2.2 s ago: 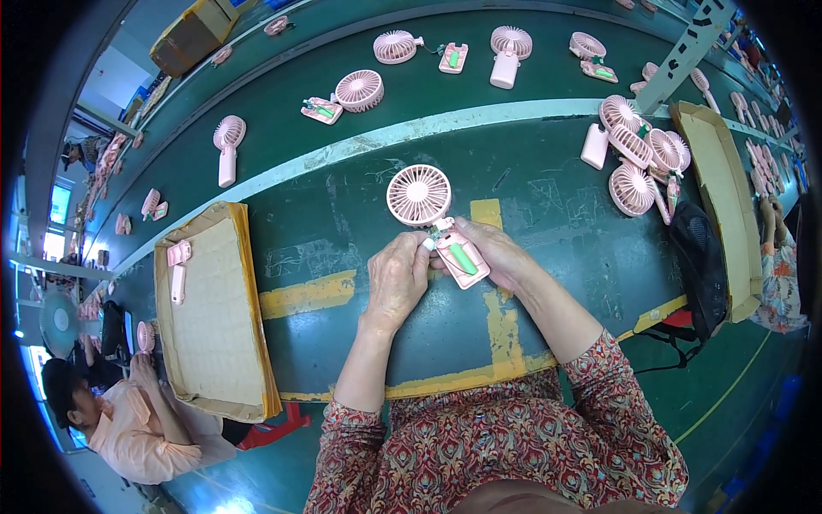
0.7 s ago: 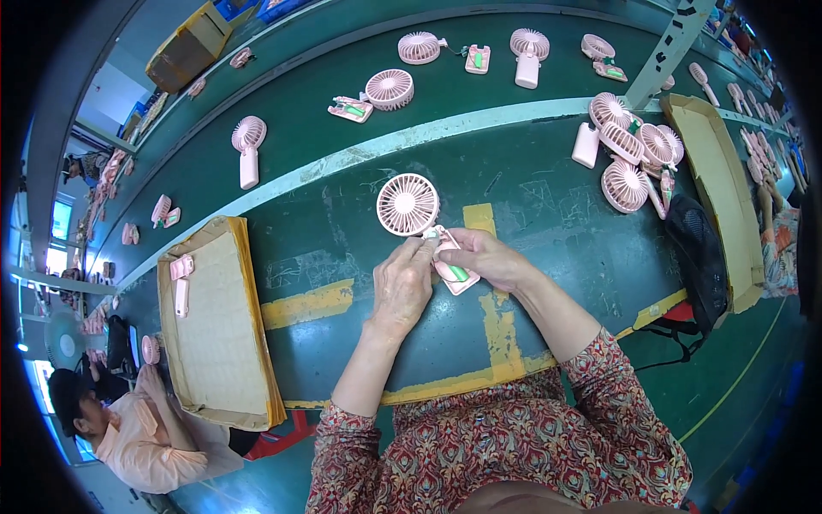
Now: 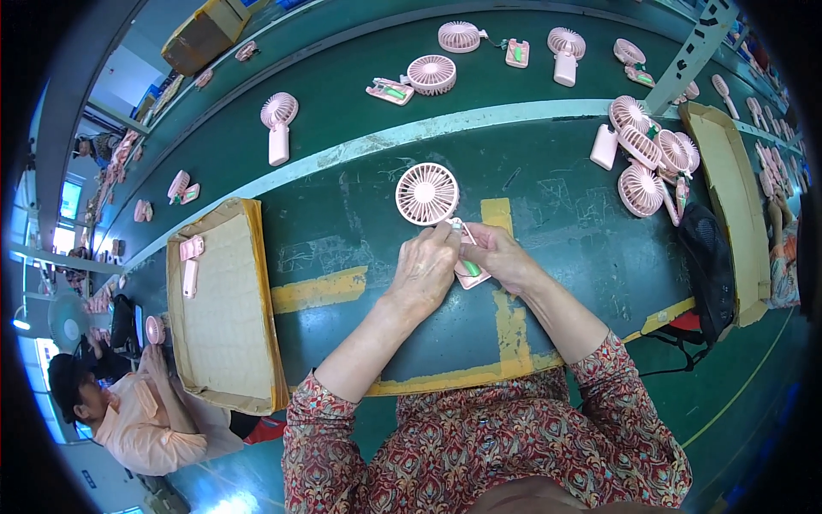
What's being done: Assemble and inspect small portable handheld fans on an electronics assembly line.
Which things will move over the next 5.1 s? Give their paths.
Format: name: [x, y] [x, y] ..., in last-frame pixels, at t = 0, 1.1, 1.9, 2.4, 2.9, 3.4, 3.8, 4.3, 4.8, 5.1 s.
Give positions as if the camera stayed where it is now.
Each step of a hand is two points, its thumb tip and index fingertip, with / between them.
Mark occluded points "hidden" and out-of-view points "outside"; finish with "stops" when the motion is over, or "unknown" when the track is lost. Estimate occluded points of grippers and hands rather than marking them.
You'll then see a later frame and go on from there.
pink fan handle cover: [191, 248] [191, 248] [191, 248] [191, 248] [198, 247] [192, 247] [374, 298] [382, 285] [411, 275] [434, 267]
left hand: [446, 252]/[452, 238] [438, 238]/[441, 230] [313, 237]/[304, 222] [213, 262]/[201, 262] [217, 242]/[209, 242] [205, 240]/[207, 245] [384, 249]/[387, 253] [394, 307]/[367, 282] [424, 297]/[392, 274] [442, 289]/[410, 255]
right hand: [453, 247]/[443, 239] [458, 229]/[447, 236] [464, 227]/[453, 232] [470, 228]/[462, 237] [471, 225]/[462, 232] [469, 223]/[460, 230] [464, 228]/[454, 234] [450, 237]/[439, 237] [451, 247]/[437, 243] [451, 261]/[429, 244]

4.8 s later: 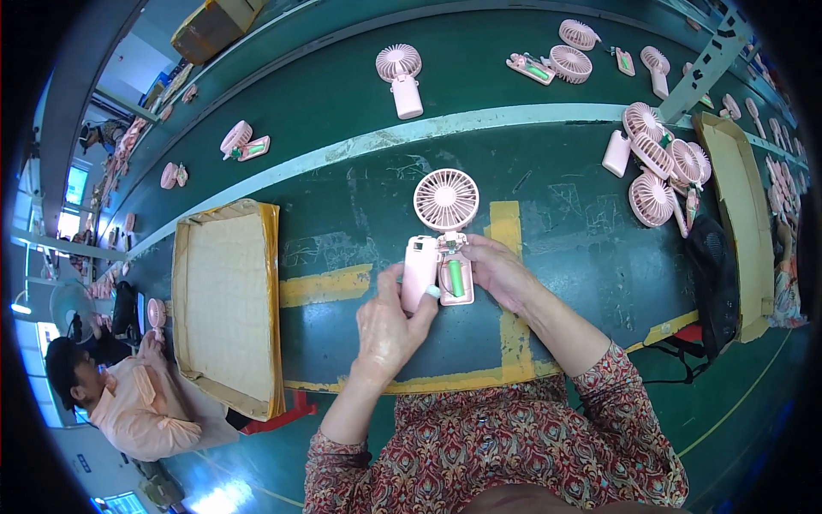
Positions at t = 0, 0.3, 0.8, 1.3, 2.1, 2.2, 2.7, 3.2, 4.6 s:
pink handheld fan: [450, 231] [452, 223] [453, 222] [448, 228] [460, 210] [465, 211] [465, 206] [376, 75] [438, 63]
pink fan handle cover: [419, 272] [445, 265] [449, 264] [451, 267] [457, 252] [461, 254] [460, 246] [376, 94] [445, 83]
left hand: [430, 295]/[399, 270] [449, 289]/[419, 252] [457, 290]/[424, 256] [463, 298]/[428, 262] [470, 265]/[469, 270] [473, 268]/[469, 268] [471, 261]/[473, 260] [397, 117]/[363, 100] unknown
right hand: [461, 245]/[446, 241] [461, 260]/[439, 241] [458, 271]/[434, 244] [454, 270]/[436, 242] [466, 237]/[451, 225] [467, 240]/[453, 225] [470, 228]/[456, 219] [462, 229]/[450, 227] outside

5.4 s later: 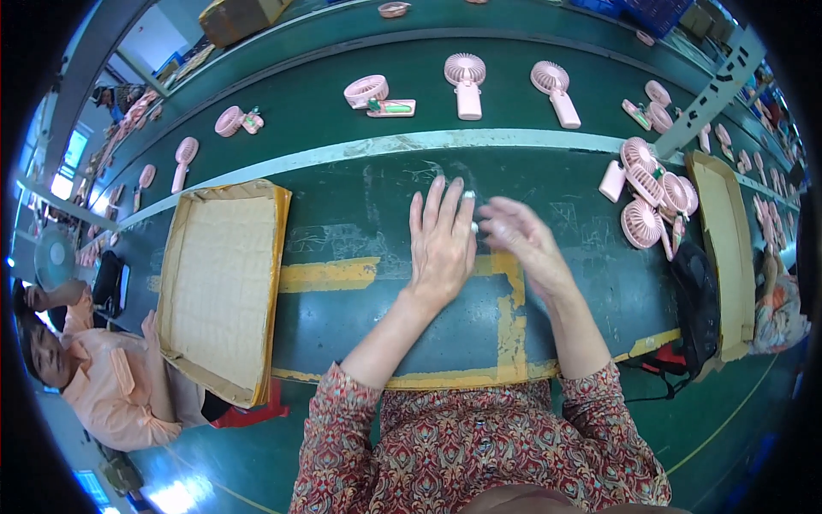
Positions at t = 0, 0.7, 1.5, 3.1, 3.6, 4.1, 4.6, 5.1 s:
left hand: [467, 231]/[468, 200] [484, 267]/[486, 238] [448, 245]/[465, 240] [414, 264]/[432, 276] [436, 266]/[443, 269] [442, 259]/[455, 258] [438, 240]/[445, 245] [443, 234]/[450, 241]
right hand: [497, 223]/[488, 205] [498, 243]/[482, 232] [489, 241]/[479, 236] [482, 244]/[472, 239] [480, 244]/[469, 239] [477, 241]/[469, 237] [477, 240]/[470, 235] [485, 229]/[479, 224]

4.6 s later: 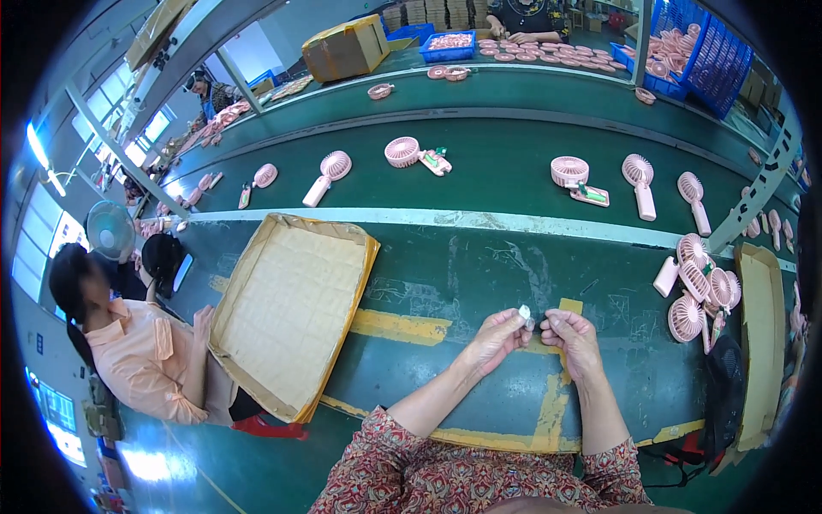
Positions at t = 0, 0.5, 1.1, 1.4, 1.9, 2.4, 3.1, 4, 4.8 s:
left hand: [523, 313]/[527, 319] [527, 309]/[531, 316] [539, 310]/[540, 321] [542, 313]/[542, 326] [545, 318]/[544, 331] [546, 325]/[541, 340] [541, 331]/[539, 343] unknown
right hand: [555, 318]/[548, 313] [562, 309]/[557, 305] [565, 303]/[561, 299] [564, 305]/[559, 300] [561, 308]/[556, 304] [558, 312]/[553, 308] [553, 317]/[549, 311] [545, 320]/[540, 314] [541, 279]/[544, 272]

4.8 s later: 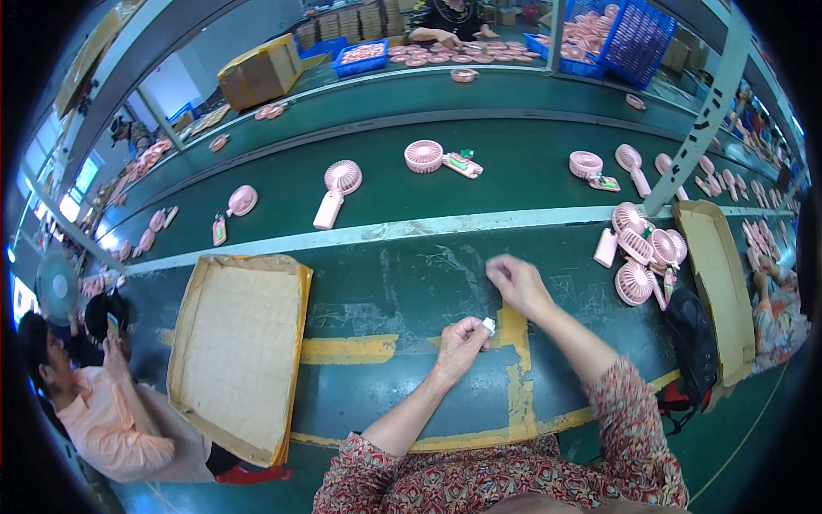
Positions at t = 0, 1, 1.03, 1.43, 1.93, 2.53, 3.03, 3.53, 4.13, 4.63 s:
pink handheld fan: [441, 159] [459, 170] [461, 174] [449, 292] [445, 298] [454, 299] [470, 315] [466, 308] [473, 308] [485, 303]
left hand: [489, 326]/[491, 336] [476, 325]/[480, 331] [473, 321]/[478, 327] [414, 286]/[463, 291] [402, 289]/[427, 283] [407, 297]/[428, 280] [445, 323]/[450, 294] [447, 309]/[443, 292] [454, 311]/[454, 300] [473, 336]/[477, 320]
right hand: [495, 271]/[495, 265] [479, 189]/[482, 186] [479, 192]/[481, 188] [488, 300]/[482, 279] [489, 323]/[492, 299] [512, 299]/[498, 297] [486, 315]/[470, 331] [473, 337]/[460, 334] [476, 328]/[463, 335] [485, 322]/[474, 323]

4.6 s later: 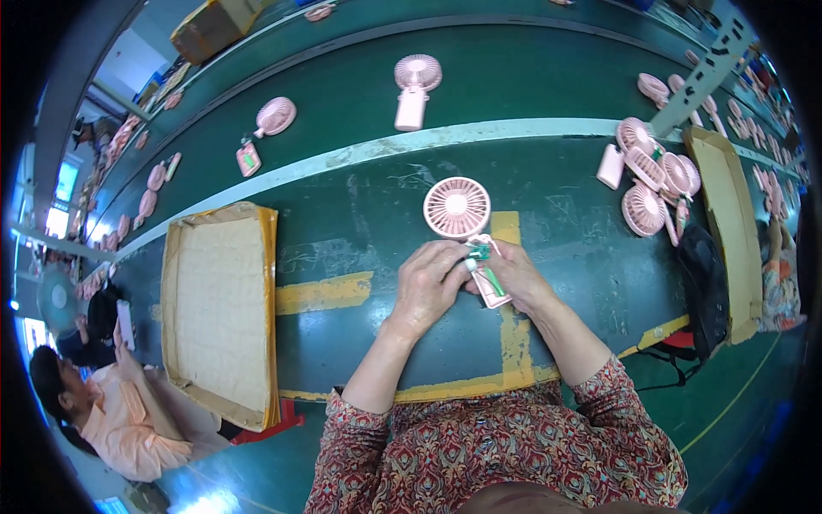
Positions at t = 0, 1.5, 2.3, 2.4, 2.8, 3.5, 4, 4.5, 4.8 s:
left hand: [465, 266]/[467, 249] [453, 259]/[453, 256] [450, 264]/[452, 256] [450, 264]/[452, 256] [454, 266]/[466, 241] [463, 273]/[472, 251] [469, 275]/[471, 266] [465, 257]/[475, 246] [471, 255]/[473, 250]
right hand: [479, 248]/[467, 250] [483, 240]/[464, 251] [479, 244]/[462, 253] [478, 244]/[461, 254] [476, 250]/[461, 254] [471, 268]/[462, 258] stops

